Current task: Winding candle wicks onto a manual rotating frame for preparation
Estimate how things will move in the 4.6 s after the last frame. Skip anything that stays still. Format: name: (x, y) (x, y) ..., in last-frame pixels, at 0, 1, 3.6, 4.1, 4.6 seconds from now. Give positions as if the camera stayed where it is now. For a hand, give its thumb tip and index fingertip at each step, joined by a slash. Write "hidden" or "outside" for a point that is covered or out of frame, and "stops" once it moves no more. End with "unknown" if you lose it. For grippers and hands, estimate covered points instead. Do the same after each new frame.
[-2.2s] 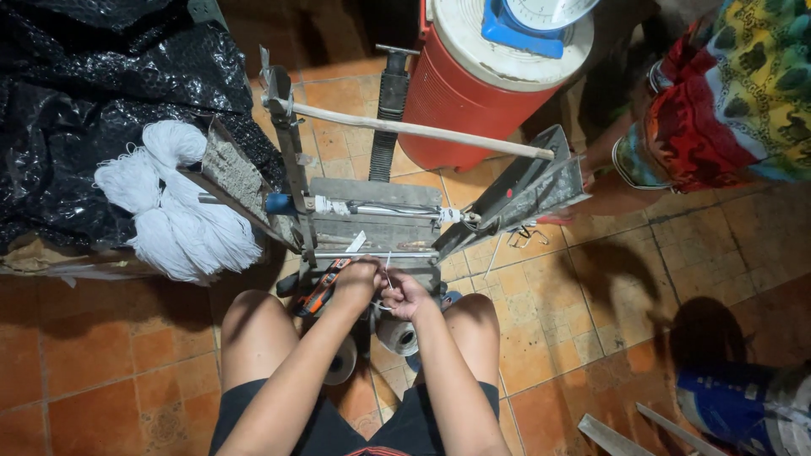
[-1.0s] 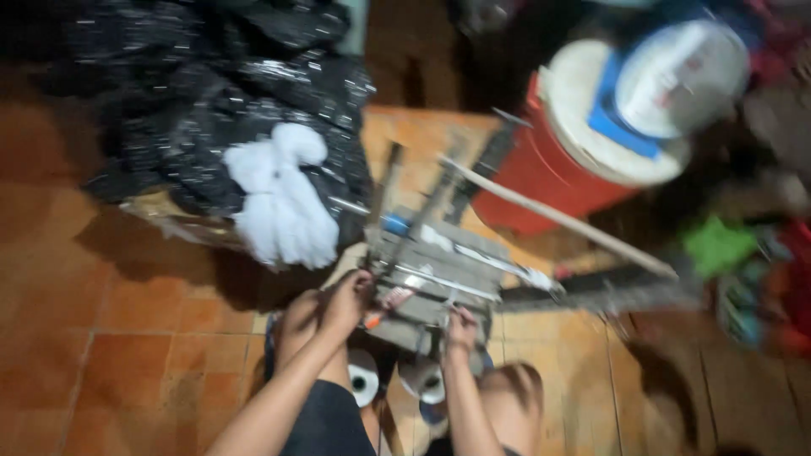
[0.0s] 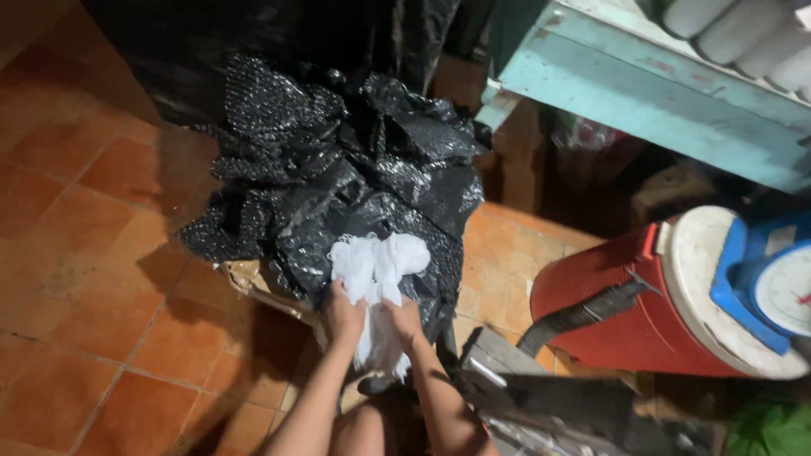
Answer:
bundle of white wicks: (378, 291) outside outside hidden hidden
white wick string: hidden hidden outside outside (536, 451)
left hand: (363, 302)/(341, 282) outside outside/(369, 443) (518, 450)/(518, 440) (534, 451)/(529, 454)
right hand: (376, 303)/(383, 299) outside unknown

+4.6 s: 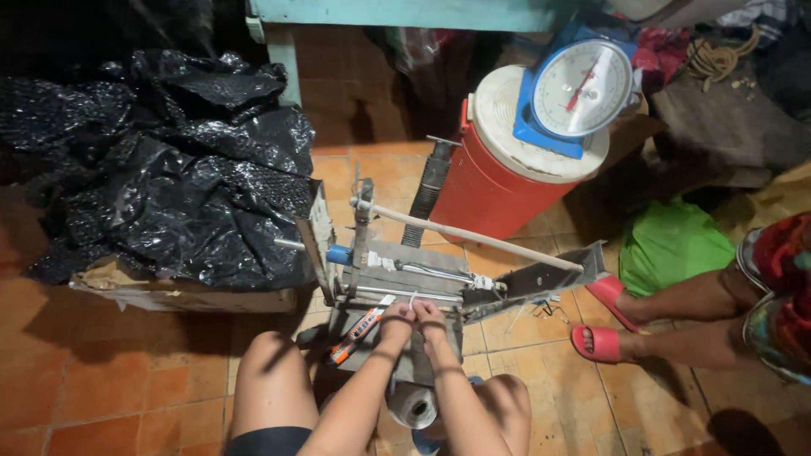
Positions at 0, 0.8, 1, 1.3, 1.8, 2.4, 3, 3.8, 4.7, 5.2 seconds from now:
left hand: (414, 307)/(414, 312) (401, 310)/(400, 309) (400, 315)/(404, 315) (404, 313)/(407, 314) (411, 321)/(416, 321) (409, 324)/(411, 322) (410, 325)/(409, 323) (406, 313)/(406, 319) (411, 313)/(413, 308) (411, 308)/(411, 306)
right hand: (413, 295)/(415, 293) (415, 308)/(415, 307) (415, 308)/(414, 308) (412, 316)/(410, 316) (407, 314)/(406, 314) (408, 307)/(404, 311) (410, 306)/(406, 311) (411, 313)/(415, 320) stops

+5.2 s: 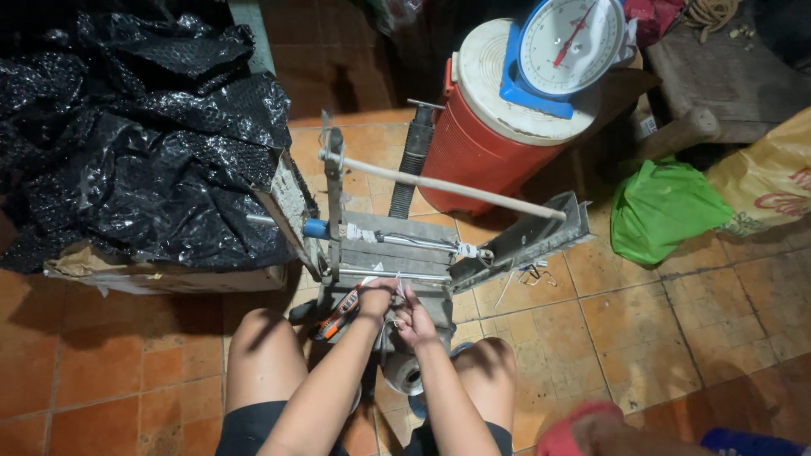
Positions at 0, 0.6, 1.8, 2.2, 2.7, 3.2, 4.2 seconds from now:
left hand: (398, 282)/(397, 280) (394, 280)/(394, 279) (396, 287)/(389, 282) (393, 294)/(399, 293) (388, 287)/(394, 287) (390, 288)/(396, 285) (394, 295)/(389, 298)

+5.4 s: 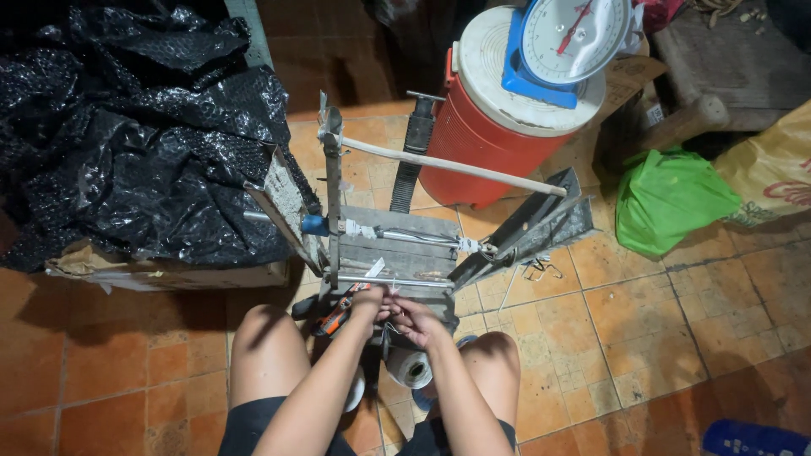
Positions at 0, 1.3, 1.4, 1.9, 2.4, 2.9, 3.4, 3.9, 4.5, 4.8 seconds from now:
white wick string: (390, 293) (387, 297) (386, 296) (401, 297) (394, 301) (394, 299) (393, 319) (388, 325) (390, 333) (395, 339)
left hand: (391, 291)/(394, 296) (384, 299)/(386, 299) (383, 298)/(384, 298) (380, 299)/(387, 300) (403, 278)/(405, 278) (398, 301)/(404, 299) (384, 317)/(391, 309) (385, 326)/(387, 314) (391, 336)/(385, 312) (395, 335)/(398, 327)
right hand: (392, 298)/(392, 302) (390, 296)/(387, 298) (390, 296)/(389, 297) (401, 308)/(400, 315) (398, 320)/(388, 325) (402, 295)/(399, 282) (409, 310)/(398, 298) (426, 309)/(396, 308) (404, 323)/(393, 314) (396, 332)/(386, 326)

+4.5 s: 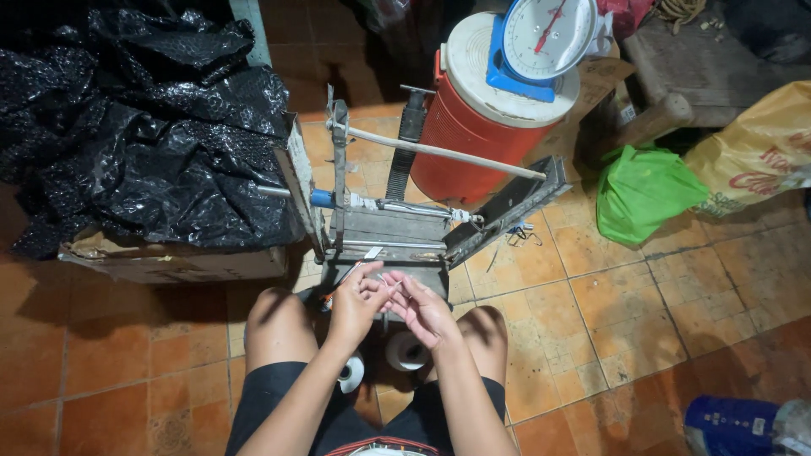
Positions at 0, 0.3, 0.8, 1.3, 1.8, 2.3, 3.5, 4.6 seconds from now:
white wick string: (390, 288) (396, 291) (389, 287) (404, 278) (404, 269) (398, 245) (394, 262) (392, 259)
left hand: (392, 289)/(386, 269) (395, 288)/(397, 280) (389, 287)/(384, 277) (393, 293)/(394, 284) (409, 273)/(409, 261) (396, 244)/(396, 245) (392, 268)/(394, 269) (387, 260)/(391, 261)
right hand: (403, 278)/(393, 272) (396, 284)/(387, 281) (394, 283)/(384, 277) (422, 253)/(415, 250) (406, 260)/(401, 257) (409, 260)/(408, 255) (395, 277)/(395, 275) (392, 267)/(385, 270)

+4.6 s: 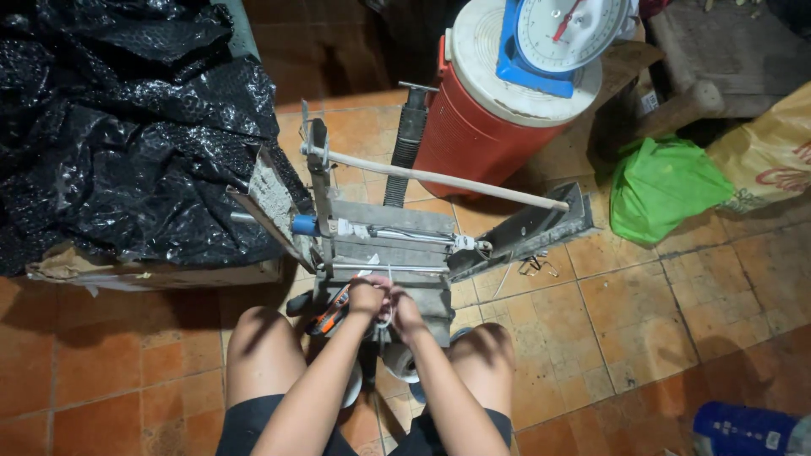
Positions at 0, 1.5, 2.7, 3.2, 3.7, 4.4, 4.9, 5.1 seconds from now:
left hand: (383, 284)/(387, 285) (385, 271)/(380, 272) (383, 266)/(385, 268) (385, 268)/(384, 269) (382, 258)/(380, 249) (390, 259)/(387, 258) (385, 248)/(384, 249) (381, 257)/(382, 258)
right hand: (389, 288)/(381, 292) (390, 276)/(387, 277) stops

